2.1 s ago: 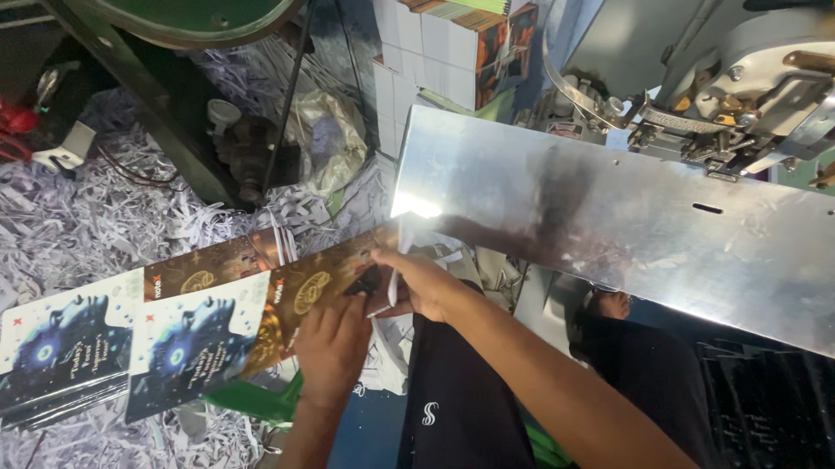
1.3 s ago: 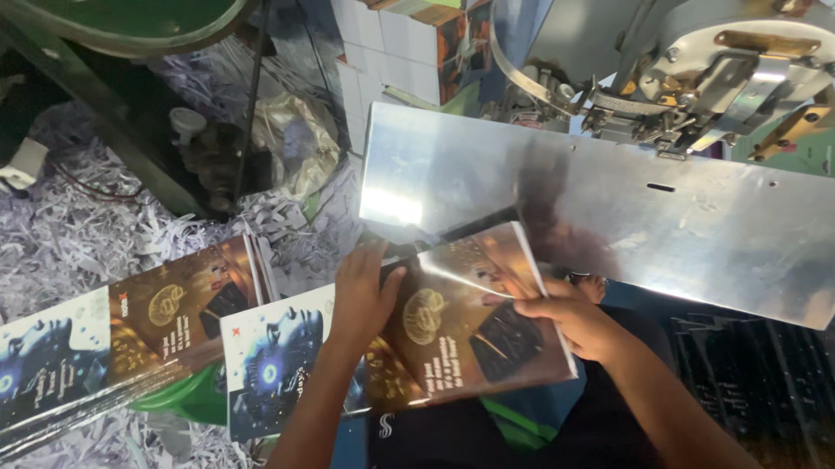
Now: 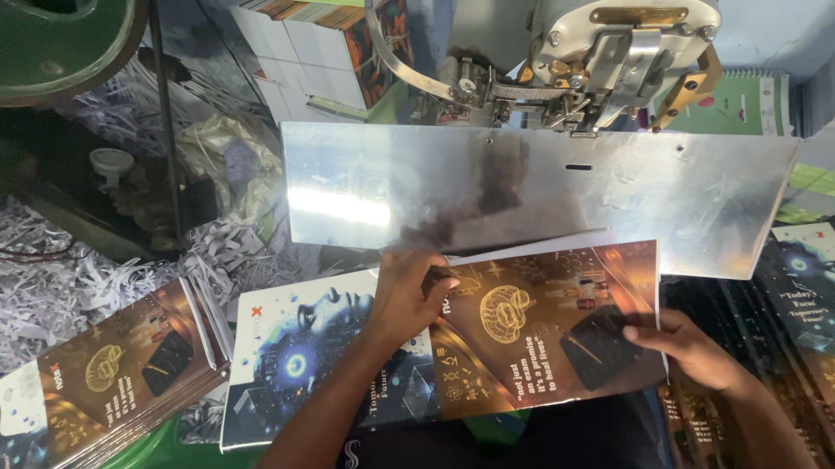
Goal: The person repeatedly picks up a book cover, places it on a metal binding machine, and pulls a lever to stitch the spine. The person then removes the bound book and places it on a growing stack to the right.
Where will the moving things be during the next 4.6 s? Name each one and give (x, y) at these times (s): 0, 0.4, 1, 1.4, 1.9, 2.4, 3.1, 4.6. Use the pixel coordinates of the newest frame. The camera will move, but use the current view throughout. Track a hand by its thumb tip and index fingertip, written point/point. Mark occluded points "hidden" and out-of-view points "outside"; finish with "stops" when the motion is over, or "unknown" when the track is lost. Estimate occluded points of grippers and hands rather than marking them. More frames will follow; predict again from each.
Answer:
blue and brown noteX booklet: (434, 345) (432, 341) (446, 330) (450, 334) (444, 255) (374, 245) (198, 226) (357, 187)
left hand: (455, 283)/(442, 265) (461, 280)/(447, 258) (276, 275)/(262, 289) (247, 384)/(251, 377) (178, 284)/(175, 255) (109, 203)/(102, 175) outside (194, 122)/(197, 101)
right hand: (628, 336)/(612, 332) (621, 341)/(610, 358) (643, 344)/(636, 366) (651, 348)/(638, 365) (733, 252)/(686, 269) (677, 245)/(659, 260) (492, 254)/(472, 255) (543, 158)/(549, 183)

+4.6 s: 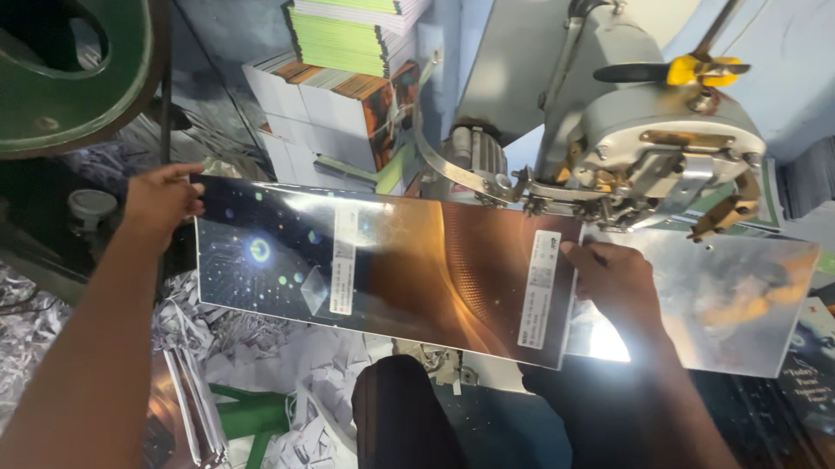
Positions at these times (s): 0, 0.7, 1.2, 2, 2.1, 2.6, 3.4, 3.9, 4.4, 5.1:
blue and brown noteX booklet: (372, 267) (431, 274) (442, 281) (484, 286) (495, 288) (516, 292) (567, 299) (620, 303) (644, 307) (702, 317)
left hand: (198, 194)/(202, 172) (257, 201)/(260, 181) (270, 209)/(272, 189) (306, 217)/(302, 198) (315, 217)/(311, 199) (334, 222)/(329, 200) (381, 225)/(375, 203) (422, 240)/(425, 229) (441, 247)/(446, 227) (498, 256)/(510, 238)
right hand: (569, 249)/(573, 271) (632, 260)/(660, 215) (641, 267)/(643, 222) (689, 274)/(695, 234) (700, 276)/(704, 233) (721, 276)/(729, 240) (778, 275)/(792, 254) (671, 265)/(682, 243) (669, 267)/(680, 243) (651, 274)/(660, 230)

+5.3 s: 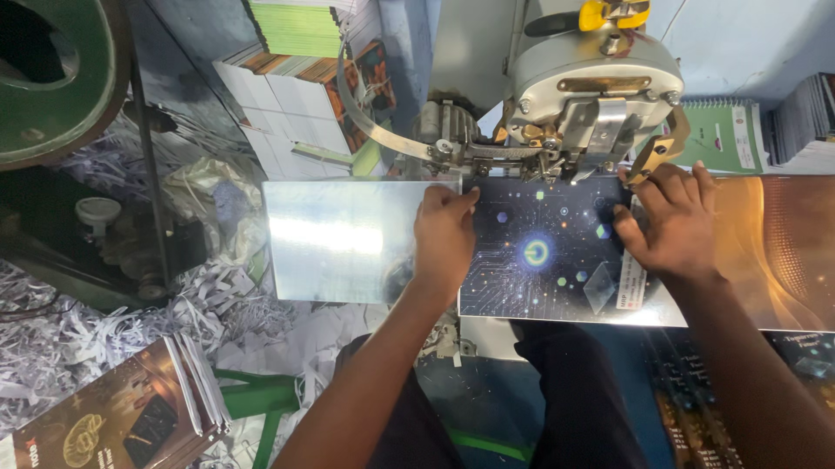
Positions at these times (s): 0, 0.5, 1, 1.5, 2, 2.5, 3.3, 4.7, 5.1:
blue and brown noteX booklet: (663, 251) (703, 253) (738, 257) (750, 259) (748, 255) (821, 265) outside outside outside
left hand: (466, 209)/(477, 192) (495, 207)/(506, 193) (516, 220)/(532, 193) (525, 224)/(543, 196) (526, 236)/(539, 196) (544, 233)/(546, 201) (547, 240)/(544, 204) (550, 246)/(546, 201) (539, 258)/(538, 250)
right hand: (618, 216)/(627, 170) (587, 210)/(605, 170) (605, 218)/(611, 174) (614, 221)/(620, 177) (736, 234)/(709, 168) (833, 242)/(832, 191) outside outside (767, 251)/(794, 189)

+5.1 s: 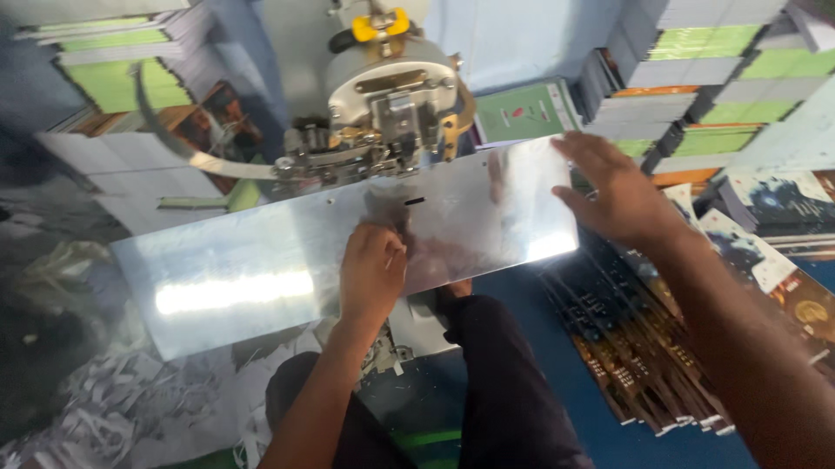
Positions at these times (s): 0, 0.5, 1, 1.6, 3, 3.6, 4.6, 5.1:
blue and brown noteX booklet: outside outside outside outside outside outside (193, 460) (340, 381)
left hand: (400, 252)/(395, 245) (303, 294)/(294, 284) (142, 448)/(104, 430) outside outside outside (244, 362)/(231, 343) (347, 323)/(339, 295)
right hand: (557, 195)/(558, 143) (398, 252)/(374, 218) (305, 271)/(273, 251) (271, 282)/(240, 259) (191, 348)/(186, 327) (147, 441)/(151, 447) (388, 322)/(376, 318) (518, 293)/(516, 294)

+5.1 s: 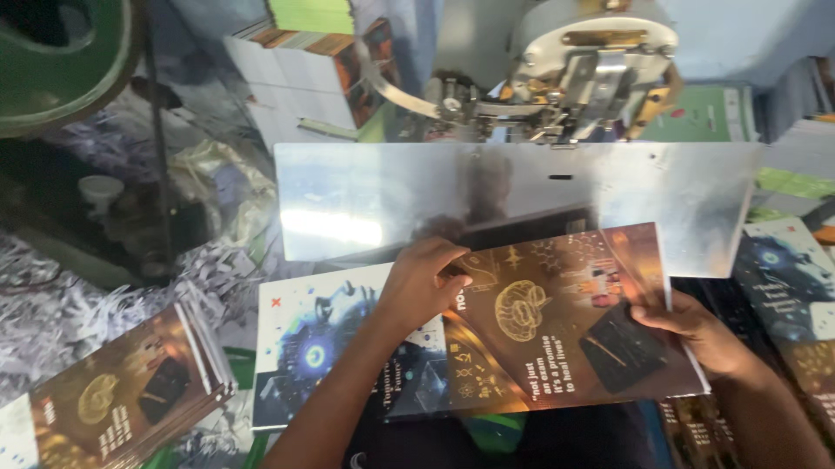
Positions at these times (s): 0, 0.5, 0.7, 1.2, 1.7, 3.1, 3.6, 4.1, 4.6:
blue and brown noteX booklet: (446, 336) (455, 337) (449, 340) (459, 332) (466, 332) (352, 251) (164, 204) (174, 166) (272, 188)
left hand: (467, 283)/(466, 253) (465, 277)/(460, 261) (469, 283)/(462, 269) (348, 278)/(327, 266) (274, 337)/(277, 337) (91, 195)/(88, 174) outside outside (89, 124)/(84, 112)
right hand: (643, 314)/(638, 313) (648, 320)/(632, 304) (639, 351)/(619, 351) (654, 353)/(636, 356) (662, 354)/(648, 360) (656, 275)/(638, 283) (439, 277)/(430, 279) (416, 199)/(413, 208) (458, 168)/(460, 182)

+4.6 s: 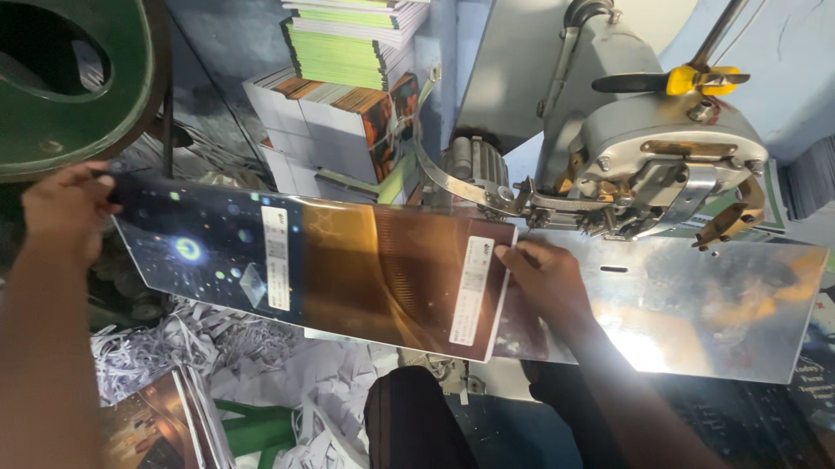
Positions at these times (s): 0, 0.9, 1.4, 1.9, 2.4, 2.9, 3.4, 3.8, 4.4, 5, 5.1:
blue and brown noteX booklet: (303, 263) (419, 282) (431, 287) (435, 290) (484, 293) (506, 298) (524, 299) (554, 300) (569, 304) (619, 311) (628, 310)
left hand: (110, 182)/(107, 170) (245, 211)/(245, 198) (260, 213)/(261, 200) (263, 217)/(260, 201) (307, 224)/(301, 209) (327, 225)/(320, 207) (344, 229)/(334, 210) (373, 230)/(364, 210) (382, 232)/(367, 214) (421, 258)/(426, 238) (427, 259)/(432, 237)
right hand: (504, 251)/(503, 263) (626, 258)/(641, 273) (638, 269)/(642, 231) (639, 273)/(646, 233) (696, 272)/(699, 234) (722, 281)/(724, 239) (738, 280)/(743, 243) (771, 274)/(783, 242) (799, 277)/(805, 243) (652, 272)/(662, 232) (659, 272)/(671, 235)

